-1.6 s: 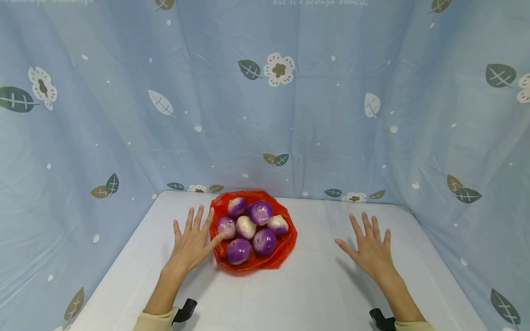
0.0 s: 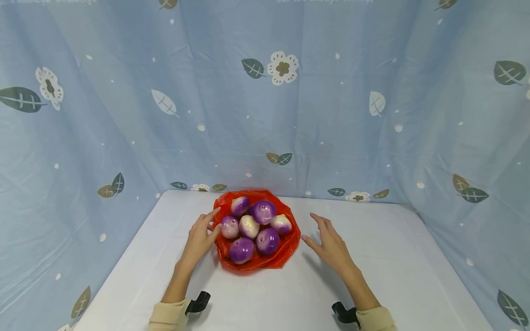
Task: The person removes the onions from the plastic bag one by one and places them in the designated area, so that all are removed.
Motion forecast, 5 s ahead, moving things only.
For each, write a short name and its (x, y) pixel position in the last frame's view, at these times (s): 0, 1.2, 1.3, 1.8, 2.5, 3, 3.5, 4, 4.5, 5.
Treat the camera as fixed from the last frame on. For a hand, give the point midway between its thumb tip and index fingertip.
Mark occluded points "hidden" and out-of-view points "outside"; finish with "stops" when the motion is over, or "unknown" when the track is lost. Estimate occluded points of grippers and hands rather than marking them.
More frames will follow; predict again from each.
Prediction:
right hand: (306, 228) (280, 218) (278, 217) (269, 213) (263, 212) (261, 214) (262, 214) (262, 214) (265, 213) (268, 213)

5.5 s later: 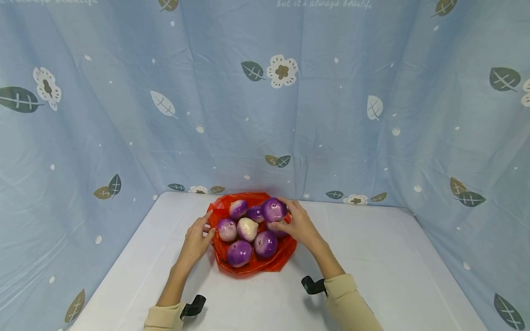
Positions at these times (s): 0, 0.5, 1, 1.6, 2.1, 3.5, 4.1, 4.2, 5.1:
purple and white onion: (274, 211) (280, 208) (290, 209) (304, 212) (309, 214) stops
right hand: (273, 213) (280, 211) (289, 213) (303, 215) (309, 216) stops

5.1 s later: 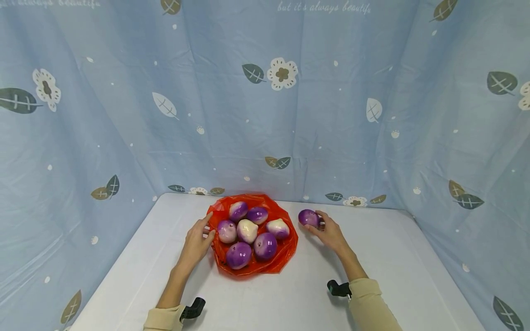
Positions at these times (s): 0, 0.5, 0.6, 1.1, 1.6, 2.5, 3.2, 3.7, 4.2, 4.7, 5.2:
right hand: (311, 220) (312, 221) (312, 221) (313, 222) (314, 220) (308, 214) (298, 214) (289, 221) (283, 226) (279, 231) (277, 232)

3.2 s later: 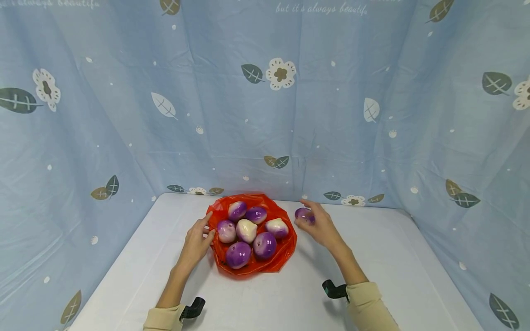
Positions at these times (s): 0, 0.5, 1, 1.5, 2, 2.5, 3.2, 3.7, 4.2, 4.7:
right hand: (297, 214) (287, 220) (281, 225) (278, 230) (276, 231) (275, 231) (275, 230) (276, 230) stops

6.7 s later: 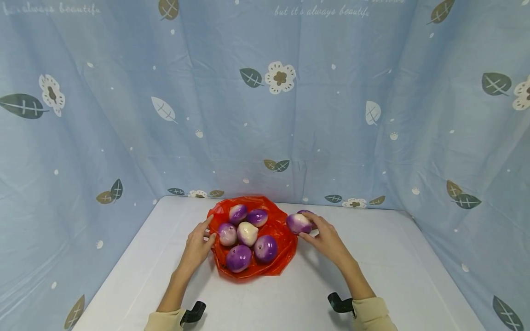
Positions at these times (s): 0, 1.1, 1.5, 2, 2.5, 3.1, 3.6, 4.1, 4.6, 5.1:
purple and white onion: (299, 224) (314, 224) (319, 222) (324, 221) (329, 219) stops
right hand: (300, 227) (316, 226) (321, 225) (327, 222) (332, 221) stops

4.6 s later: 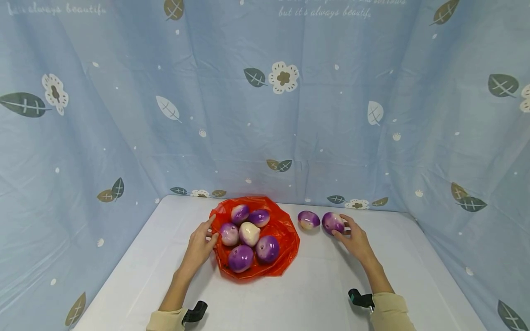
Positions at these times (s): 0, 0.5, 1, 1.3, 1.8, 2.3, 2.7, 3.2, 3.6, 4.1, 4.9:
right hand: (337, 225) (338, 224) (338, 225) (339, 225) (341, 223) (342, 221) (340, 219) (328, 220) (314, 221) (300, 229) (280, 237)

